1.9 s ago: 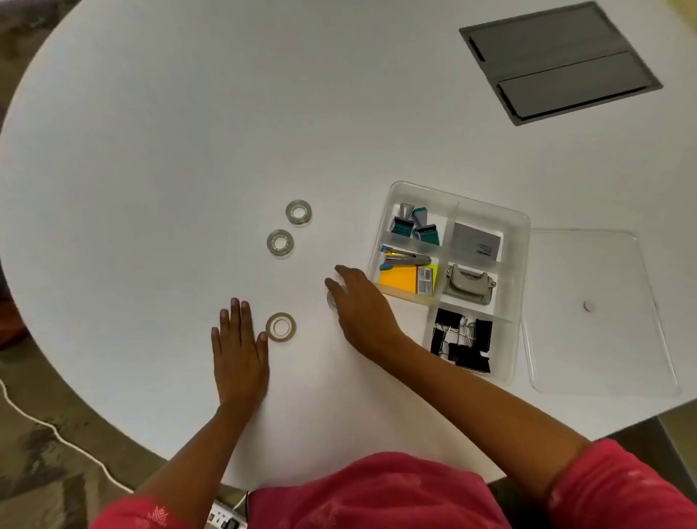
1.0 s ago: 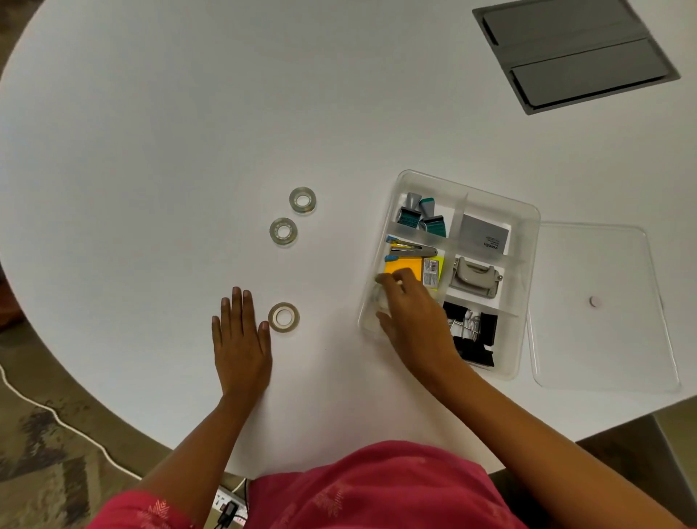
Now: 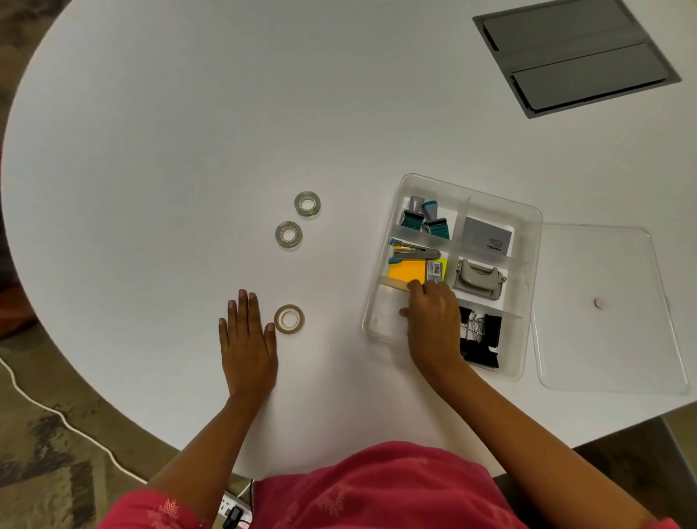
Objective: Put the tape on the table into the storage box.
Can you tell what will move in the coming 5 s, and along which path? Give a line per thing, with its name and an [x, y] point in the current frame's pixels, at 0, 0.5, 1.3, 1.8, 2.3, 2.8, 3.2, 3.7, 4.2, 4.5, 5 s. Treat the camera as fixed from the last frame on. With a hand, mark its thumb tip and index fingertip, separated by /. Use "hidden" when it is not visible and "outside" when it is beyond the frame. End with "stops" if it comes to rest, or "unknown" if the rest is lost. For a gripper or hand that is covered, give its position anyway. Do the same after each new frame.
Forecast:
brownish tape roll: [289, 319] [286, 314] [405, 310] [392, 300] stops
clear tape roll: [289, 235] [289, 235] [289, 235] [288, 234] [318, 249] [361, 288] [401, 324] stops
clear tape roll: [307, 204] [307, 204] [307, 204] [307, 204] [307, 204] [307, 204] [307, 204] [309, 201] [349, 221] [421, 283] [424, 315]
left hand: [266, 325]/[247, 298] [266, 324]/[246, 298] [263, 326]/[255, 295] [284, 256]/[284, 230] [318, 260]/[312, 250] [396, 351]/[396, 327] [394, 305]/[394, 297] [299, 218]/[301, 201] [341, 232]/[334, 220] [411, 302]/[409, 289] [412, 334]/[415, 324]
right hand: [410, 317]/[416, 299] [296, 335]/[278, 303] [399, 325]/[405, 295] [405, 329]/[399, 306] [426, 319]/[427, 300] [449, 327]/[450, 310] [444, 319]/[447, 308] [515, 295]/[537, 280] [534, 306]/[540, 296] stops

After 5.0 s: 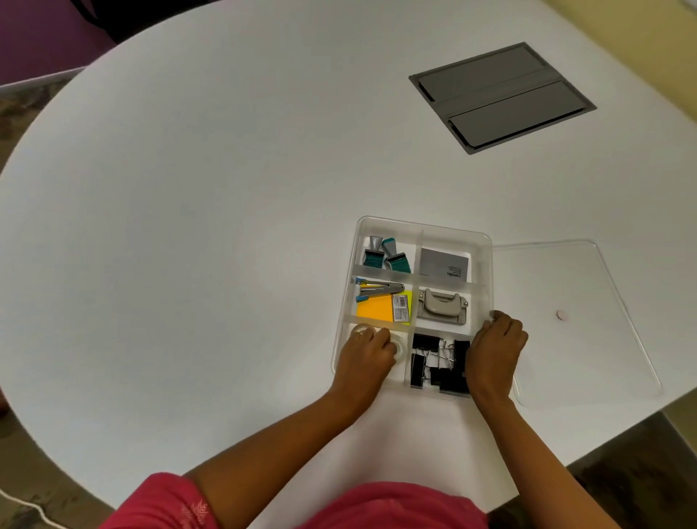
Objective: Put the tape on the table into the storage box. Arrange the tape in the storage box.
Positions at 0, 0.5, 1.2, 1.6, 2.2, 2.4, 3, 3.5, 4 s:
clear tape roll: [361, 361] [361, 361] [361, 361] [361, 361] [361, 361] [361, 361] [368, 361] [362, 354] [360, 339]
left hand: [384, 370]/[385, 359] [327, 309]/[332, 304] [336, 313]/[337, 324] stops
right hand: [494, 328]/[498, 319] [477, 343]/[470, 332] [398, 379]/[394, 363] [405, 375]/[405, 366] [404, 369]/[408, 359] [392, 374]/[404, 349] [374, 367]/[375, 364] [377, 386]/[376, 356] [378, 347]/[377, 344]

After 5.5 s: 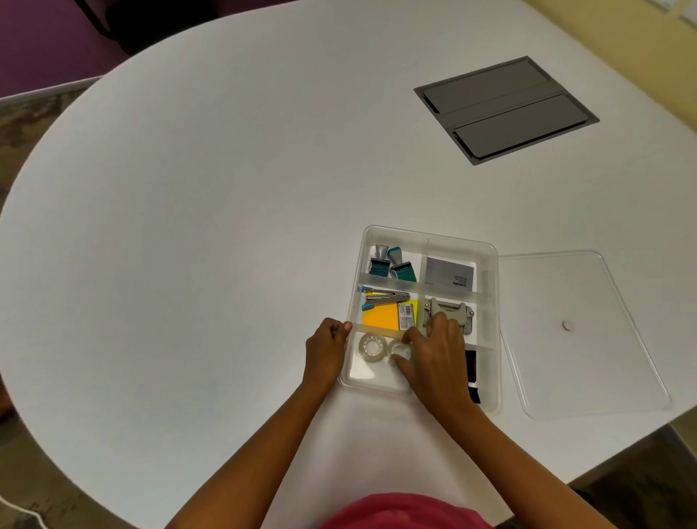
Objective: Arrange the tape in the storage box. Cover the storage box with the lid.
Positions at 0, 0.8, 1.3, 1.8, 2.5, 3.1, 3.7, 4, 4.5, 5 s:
clear plastic lid: [571, 326] [571, 326] [571, 326] [571, 326] [571, 326] [571, 326] [571, 326] [573, 328] [578, 329] [559, 283]
left hand: [344, 322]/[341, 329] [344, 322]/[341, 330] [343, 321]/[342, 329] [343, 321]/[342, 328] [344, 322]/[342, 331] [342, 337]/[341, 338] [345, 371]/[339, 365] stops
right hand: [397, 368]/[413, 349] [405, 381]/[411, 366] [380, 370]/[382, 354] [376, 379]/[385, 353] [403, 381]/[411, 367] [454, 360]/[459, 338] [514, 394]/[527, 387] [532, 401]/[526, 401] [553, 405]/[543, 403] [626, 371]/[636, 361]

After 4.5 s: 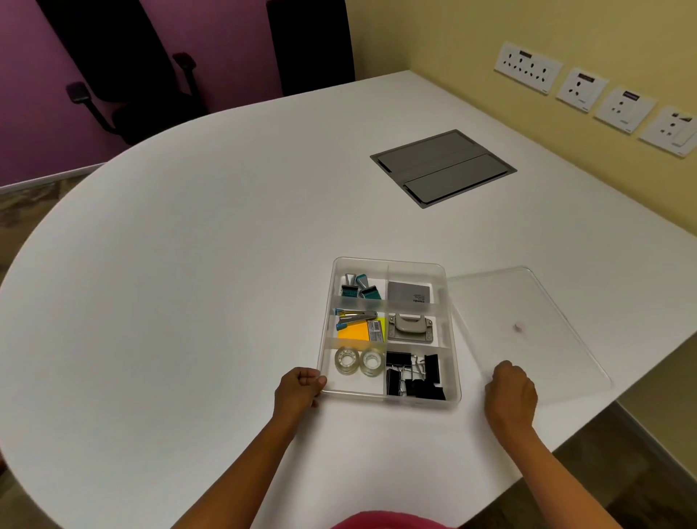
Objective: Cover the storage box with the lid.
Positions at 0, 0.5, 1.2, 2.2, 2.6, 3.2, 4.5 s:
clear plastic lid: [521, 328] [486, 281] [412, 288] [388, 324] [387, 324] [387, 323] [389, 329]
left hand: [322, 379]/[318, 377] [322, 381]/[318, 379] [317, 376]/[321, 383] [324, 377]/[319, 377] [320, 378]/[319, 379] [319, 381]/[322, 387] [340, 256]/[334, 268]
right hand: [504, 389]/[494, 388] [520, 322]/[525, 314] [472, 367]/[465, 358] [456, 372]/[460, 378] [451, 388]/[454, 394] [450, 393]/[455, 397] [437, 273]/[442, 275]

